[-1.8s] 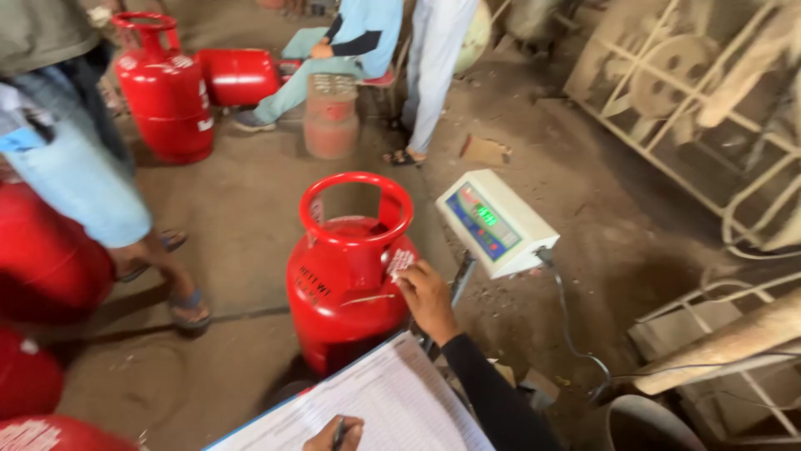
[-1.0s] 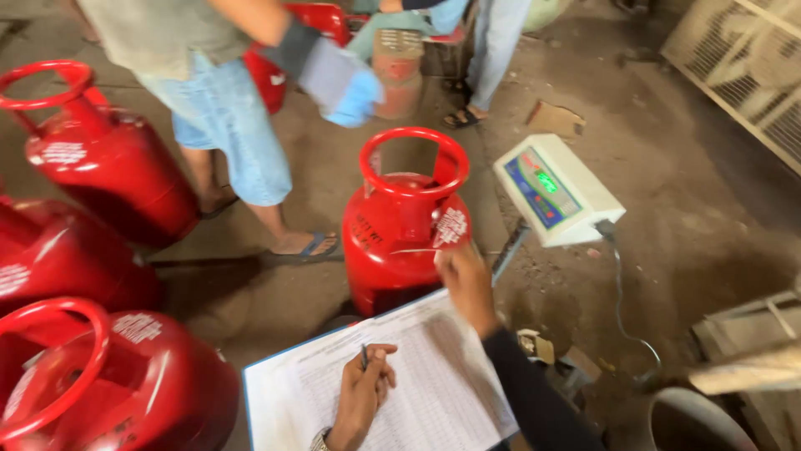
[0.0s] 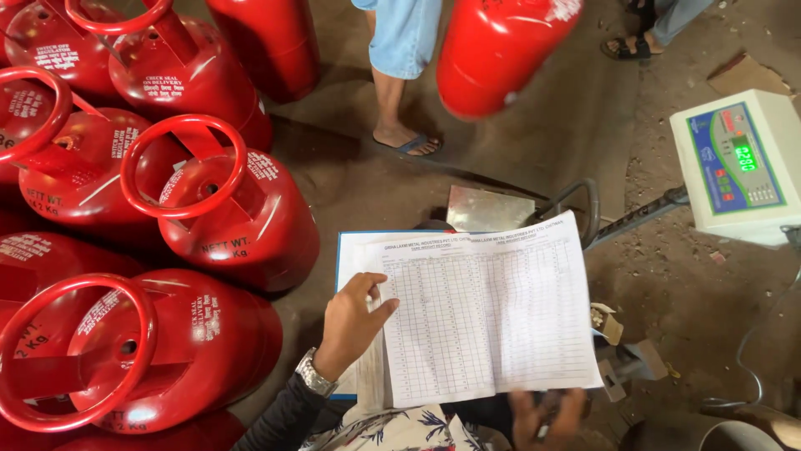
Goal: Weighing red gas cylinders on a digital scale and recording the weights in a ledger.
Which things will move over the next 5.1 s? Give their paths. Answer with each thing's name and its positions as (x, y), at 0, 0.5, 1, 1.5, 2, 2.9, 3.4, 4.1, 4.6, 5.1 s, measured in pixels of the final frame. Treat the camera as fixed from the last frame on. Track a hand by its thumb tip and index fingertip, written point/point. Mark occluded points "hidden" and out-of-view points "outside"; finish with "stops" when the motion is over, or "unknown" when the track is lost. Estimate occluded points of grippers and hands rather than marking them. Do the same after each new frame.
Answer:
black pen: (546, 420) (515, 396) (587, 429) (586, 412) (588, 410) (553, 362) (486, 295) hidden hidden hidden
small white chalk stick: hidden hidden hidden hidden hidden hidden (514, 302) (532, 312) (544, 319) (546, 327)
left hand: (398, 301)/(386, 280) (459, 324)/(466, 284) (488, 326)/(483, 281) (487, 328)/(481, 283) (486, 328)/(480, 285) (509, 308)/(505, 294) (499, 295)/(514, 300) (508, 146)/(511, 109) (573, 134)/(561, 133) (555, 122)/(533, 132)
right hand: (523, 389)/(559, 368) (510, 391)/(501, 363) (569, 398)/(573, 394) (565, 384)/(567, 387) (569, 385)/(568, 386) (543, 353)/(546, 346) (514, 307)/(517, 298) (535, 306)/(531, 302) (538, 311)/(531, 312) (541, 322)/(539, 318)

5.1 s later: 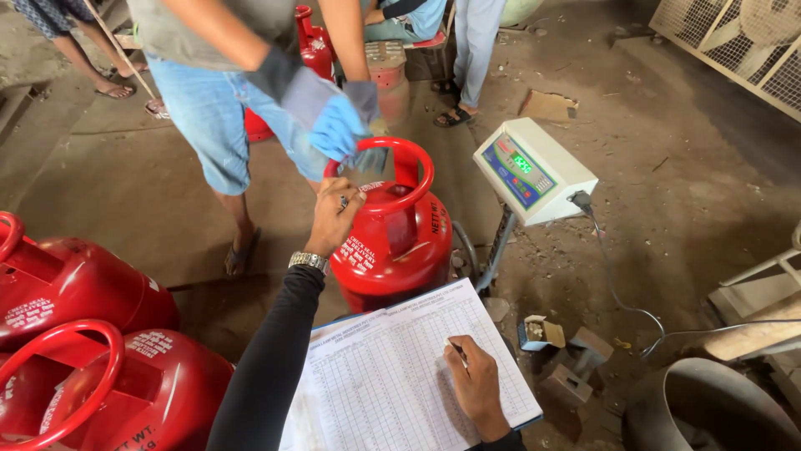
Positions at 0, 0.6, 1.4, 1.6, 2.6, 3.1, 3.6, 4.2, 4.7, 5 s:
black pen: hidden hidden (398, 367) (395, 365) (372, 351) (399, 395) (387, 420) (402, 450) stops
small white chalk stick: (456, 351) (453, 348) (461, 260) (443, 246) (418, 297) (384, 385) (340, 343) (342, 347) stops
open ledger with blue cover: (403, 373) (403, 373) (403, 373) (403, 373) (403, 373) (403, 373) (393, 377) (386, 369) stops
left hand: (364, 195)/(356, 208) (382, 309)/(395, 315) (412, 358)/(410, 368) (411, 358)/(409, 366) (386, 345)/(405, 346) (366, 360)/(403, 365) (358, 333)/(359, 335) (360, 340)/(356, 341) stops
right hand: (448, 349)/(449, 346) (448, 345)/(446, 337) (458, 261)/(459, 251) (440, 244)/(440, 238) (409, 294)/(409, 289) (390, 403)/(385, 393) (375, 419)/(368, 406) (376, 444)/(379, 443) (376, 442)/(381, 444) (382, 438)/(386, 444)

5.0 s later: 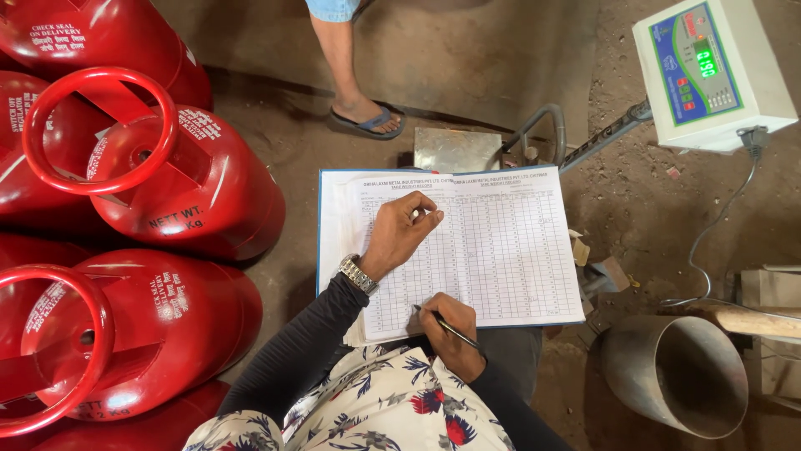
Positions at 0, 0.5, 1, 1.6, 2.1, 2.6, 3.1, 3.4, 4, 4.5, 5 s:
black pen: (448, 327) (450, 336) (483, 296) (470, 239) (462, 233) hidden hidden hidden (446, 181) (457, 224) (453, 236)
small white chalk stick: (416, 214) (418, 216) (471, 269) (551, 249) (536, 248) (532, 248) (535, 247) (529, 247) (524, 244) (528, 247) (584, 197)
open ledger with blue cover: (448, 251) (449, 259) (506, 268) stops
left hand: (440, 216)/(433, 213) (440, 220)/(432, 216) (469, 246)/(484, 249) (487, 239)/(481, 237) (488, 230)/(486, 239) (513, 41)/(507, 9) (582, 62)/(581, 41) (579, 63)/(588, 41) (472, 177)/(481, 187) (479, 222)/(470, 240) (472, 236)/(470, 238)
right hand: (426, 310)/(428, 316) (425, 316)/(427, 320) (475, 276)/(482, 257) (542, 242)/(537, 240) (528, 243)/(526, 242) (522, 243)/(520, 243) (526, 243)/(528, 243) (522, 240)/(521, 239) (517, 239)/(517, 229) (521, 244)/(522, 232) (574, 203)/(581, 187)

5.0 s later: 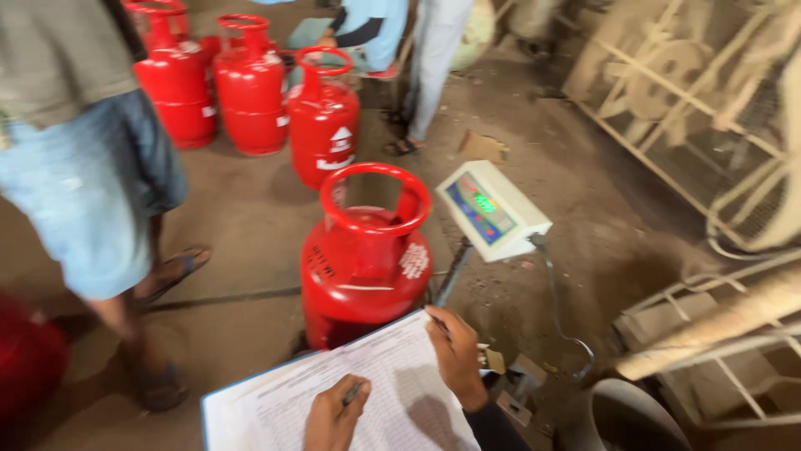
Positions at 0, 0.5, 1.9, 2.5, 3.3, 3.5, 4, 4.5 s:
black pen: (352, 393) (348, 399) (438, 443) outside outside stops
small white chalk stick: (434, 316) (412, 273) (381, 448) hidden hidden hidden hidden hidden
open ledger with blue cover: (344, 401) (344, 401) (344, 401) (353, 436) (341, 424) stops
left hand: (368, 386)/(369, 388) (362, 386)/(360, 393) (370, 402)/(405, 413) outside/(356, 418) (266, 435)/(244, 419) (266, 436)/(245, 426) (264, 437)/(243, 427) (265, 440)/(245, 433)
right hand: (430, 323)/(429, 309) (413, 272)/(414, 268) (425, 441)/(428, 428) outside/(452, 419) outside/(312, 449) (317, 450)/outside stops

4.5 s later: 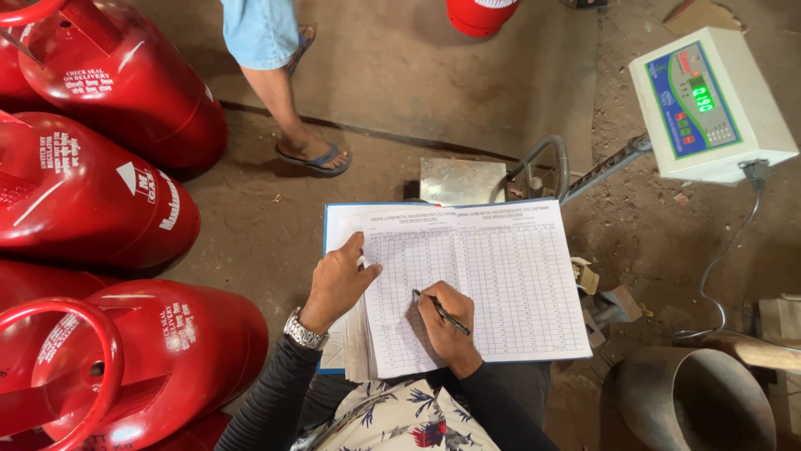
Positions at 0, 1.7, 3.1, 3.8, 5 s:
black pen: (442, 312) (447, 230) hidden hidden (415, 248)
small white chalk stick: hidden hidden (511, 268) (506, 269) (542, 272)
left hand: (377, 269)/(362, 256) (466, 232)/(461, 242) (542, 103)/(547, 67) (583, 96)/(580, 82) (434, 247)/(437, 254)
right hand: (422, 295)/(425, 304) (385, 327)/(382, 322) (506, 268)/(506, 266) (503, 267)/(501, 268) (535, 268)/(533, 254)

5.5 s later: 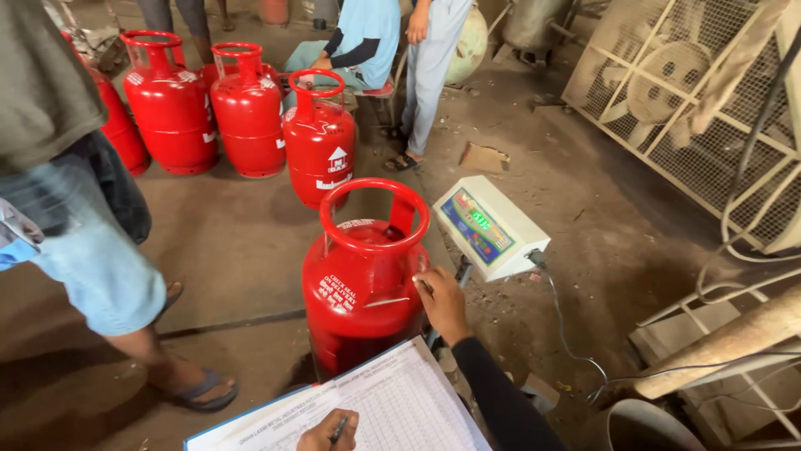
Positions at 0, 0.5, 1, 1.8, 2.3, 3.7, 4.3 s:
black pen: (338, 430) (342, 421) outside outside outside outside outside
open ledger with blue cover: (357, 413) (357, 413) (357, 413) (346, 449) outside outside outside
left hand: (351, 416)/(351, 423) (355, 412)/(354, 420) (325, 445)/(363, 428) outside outside outside (321, 443)/(338, 440)
right hand: (417, 280)/(418, 277) (413, 296)/(414, 293) outside outside outside outside outside/(330, 438)

